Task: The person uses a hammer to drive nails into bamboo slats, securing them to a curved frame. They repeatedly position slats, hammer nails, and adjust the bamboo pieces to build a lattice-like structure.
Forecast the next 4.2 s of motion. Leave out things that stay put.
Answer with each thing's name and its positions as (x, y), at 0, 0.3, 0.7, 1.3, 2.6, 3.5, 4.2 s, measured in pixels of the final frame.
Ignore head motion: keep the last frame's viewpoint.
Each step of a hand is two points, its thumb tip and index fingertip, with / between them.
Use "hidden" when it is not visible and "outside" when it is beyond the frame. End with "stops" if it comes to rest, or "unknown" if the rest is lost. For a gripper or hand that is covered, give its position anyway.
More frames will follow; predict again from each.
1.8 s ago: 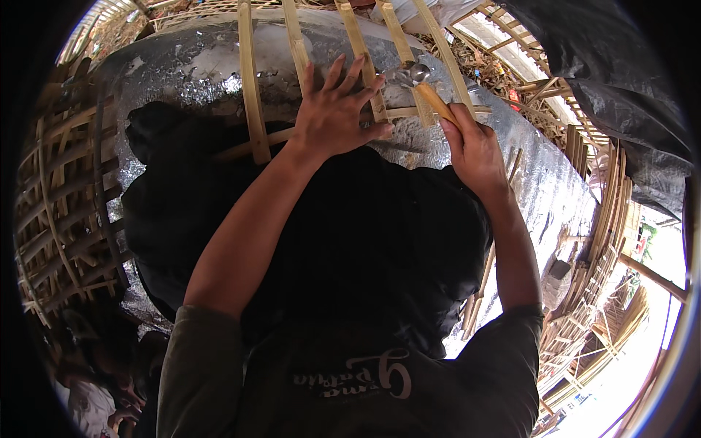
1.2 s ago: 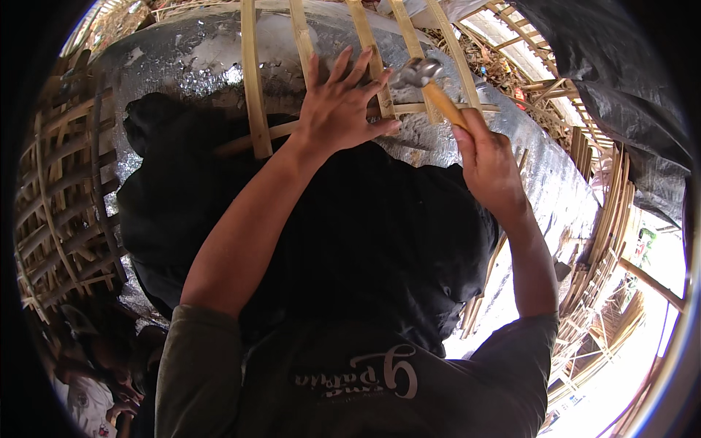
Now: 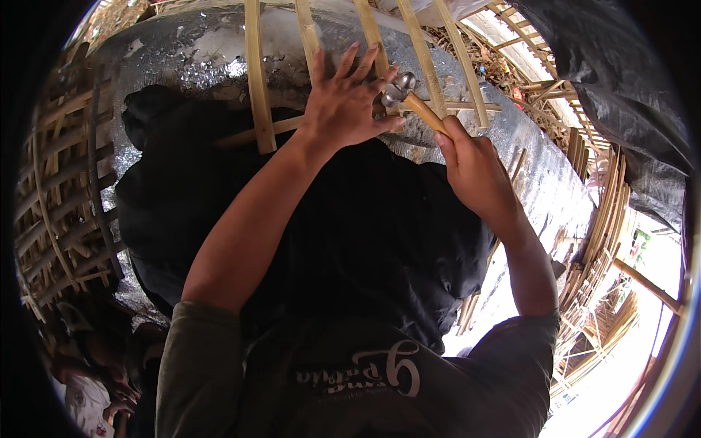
wooden-handled hammer: (436, 124) (436, 119) (441, 119) (455, 117) (434, 133) (461, 115) (447, 132)
right hand: (441, 136)/(450, 133) (442, 131)/(449, 129) (447, 130)/(455, 129) (453, 134)/(461, 127) (433, 144)/(441, 142) (459, 125)/(467, 126) (444, 140)/(451, 139)

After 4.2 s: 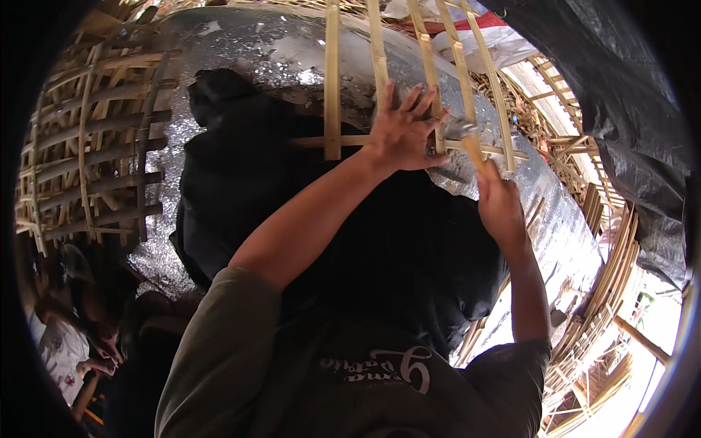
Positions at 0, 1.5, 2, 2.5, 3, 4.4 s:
wooden-handled hammer: (481, 166) (507, 156) (494, 154) (484, 156) (491, 152) (515, 162)
right hand: (478, 173)/(484, 173) (499, 162)/(502, 159) (486, 162)/(491, 159) (482, 163)/(488, 161) (486, 159)/(490, 158) (514, 154)/(505, 165)

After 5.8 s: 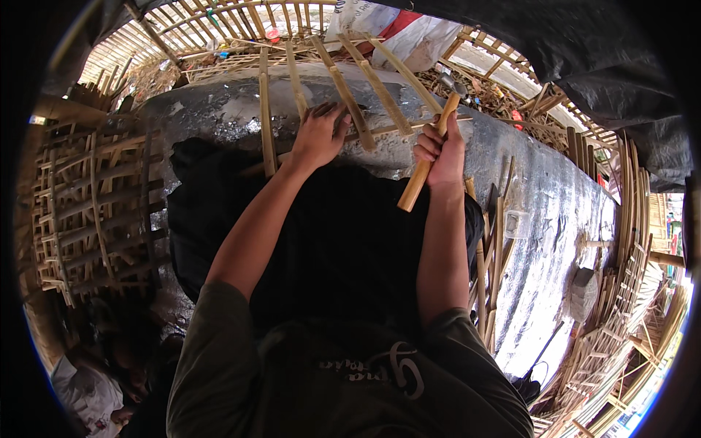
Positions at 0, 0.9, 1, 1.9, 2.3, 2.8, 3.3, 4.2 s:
wooden-handled hammer: (433, 145) (435, 146) (435, 146) (435, 147) (436, 147) (435, 142) (427, 143) (377, 129)
bamboo lattice panel with five slats: (342, 85) (344, 92) (343, 93) (345, 91) (337, 85) (325, 62) (325, 73) (328, 65)
left hand: (347, 119)/(344, 106) (354, 117)/(336, 131) (357, 117)/(335, 133) (367, 129)/(334, 139) (357, 134)/(325, 141) (331, 128)/(300, 132) (327, 134)/(301, 138) (334, 147)/(307, 135)
right hand: (456, 111)/(440, 124) (459, 110)/(442, 123) (459, 110)/(442, 123) (458, 109)/(443, 124) (457, 110)/(440, 122) (453, 110)/(437, 121) (436, 114)/(420, 121) (371, 133)/(379, 133)

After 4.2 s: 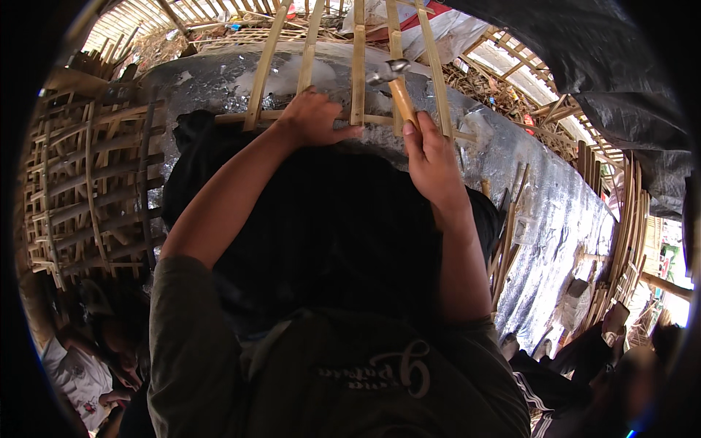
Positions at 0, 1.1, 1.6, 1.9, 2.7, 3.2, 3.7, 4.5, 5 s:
wooden-handled hammer: (411, 123) (397, 132) (397, 135) (397, 133) (398, 119) (398, 121) (396, 121) (394, 122) (410, 119)
left hand: (357, 134)/(328, 117) (358, 135)/(327, 119) (361, 135)/(329, 119) (360, 134)/(327, 120) (361, 133)/(326, 122) (361, 131)/(324, 123) (360, 127)/(326, 116) (318, 81)/(299, 88) (316, 81)/(300, 80)
right hand: (405, 126)/(412, 126) (398, 139)/(404, 134) (397, 141)/(403, 132) (396, 142)/(404, 133) (388, 116)/(389, 89) (385, 118)/(390, 93) (384, 119)/(391, 92) (382, 119)/(389, 93) (398, 119)/(401, 98)

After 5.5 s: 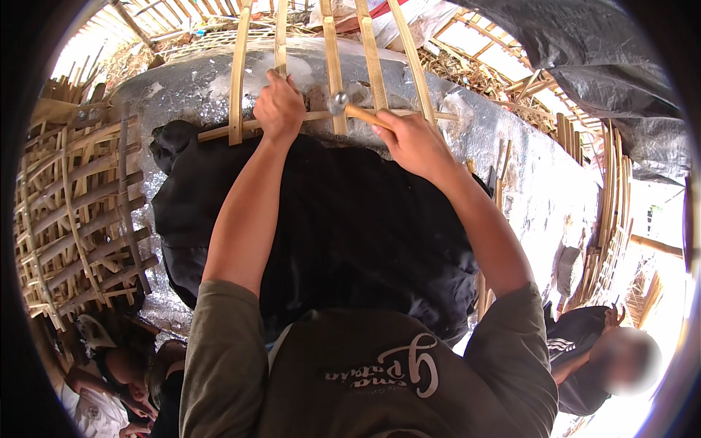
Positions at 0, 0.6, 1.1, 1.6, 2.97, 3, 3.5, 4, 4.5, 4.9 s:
wooden-handled hammer: (390, 126) (395, 134) (421, 112) (414, 116) (402, 130) (402, 130) (402, 125) (397, 127) (404, 127) (431, 116)
left hand: (291, 79)/(275, 80) (291, 76)/(273, 81) (290, 79)/(272, 82) (287, 79)/(270, 83) (330, 89)/(306, 75) (331, 90)/(306, 75) (341, 91)/(327, 64) (356, 105)/(337, 65) (359, 106)/(349, 72) (375, 122)/(353, 75)
right hand: (377, 126)/(386, 127) (374, 132)/(380, 128) (392, 109)/(420, 103) (380, 116)/(416, 105) (371, 120)/(400, 113) (371, 120)/(400, 113) (369, 115)/(399, 111) (367, 116)/(393, 112) (372, 115)/(399, 112) (414, 102)/(431, 111)

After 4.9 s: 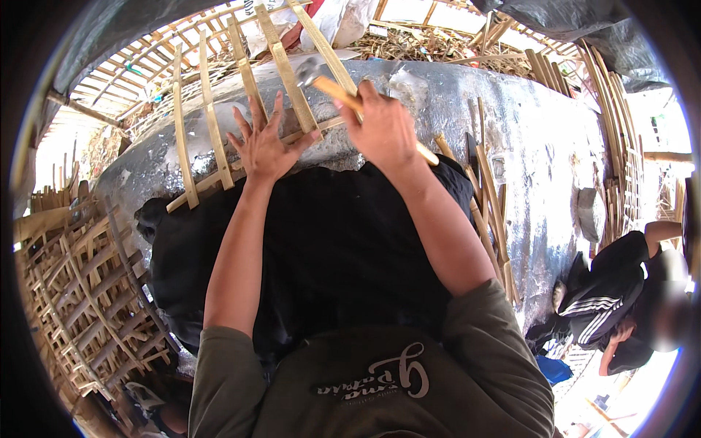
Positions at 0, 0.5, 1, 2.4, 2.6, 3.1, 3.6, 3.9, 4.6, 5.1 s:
wooden-handled hammer: (364, 111) (459, 95) hidden hidden hidden hidden hidden hidden hidden hidden
right hand: (339, 104)/(363, 105) (444, 85)/(452, 94) (467, 189)/(462, 189) (457, 228)/(454, 220) (457, 228)/(454, 219) (461, 213)/(457, 203) (429, 213)/(458, 179) (427, 212)/(456, 178) (376, 244)/(403, 197) (479, 211)/(493, 196)

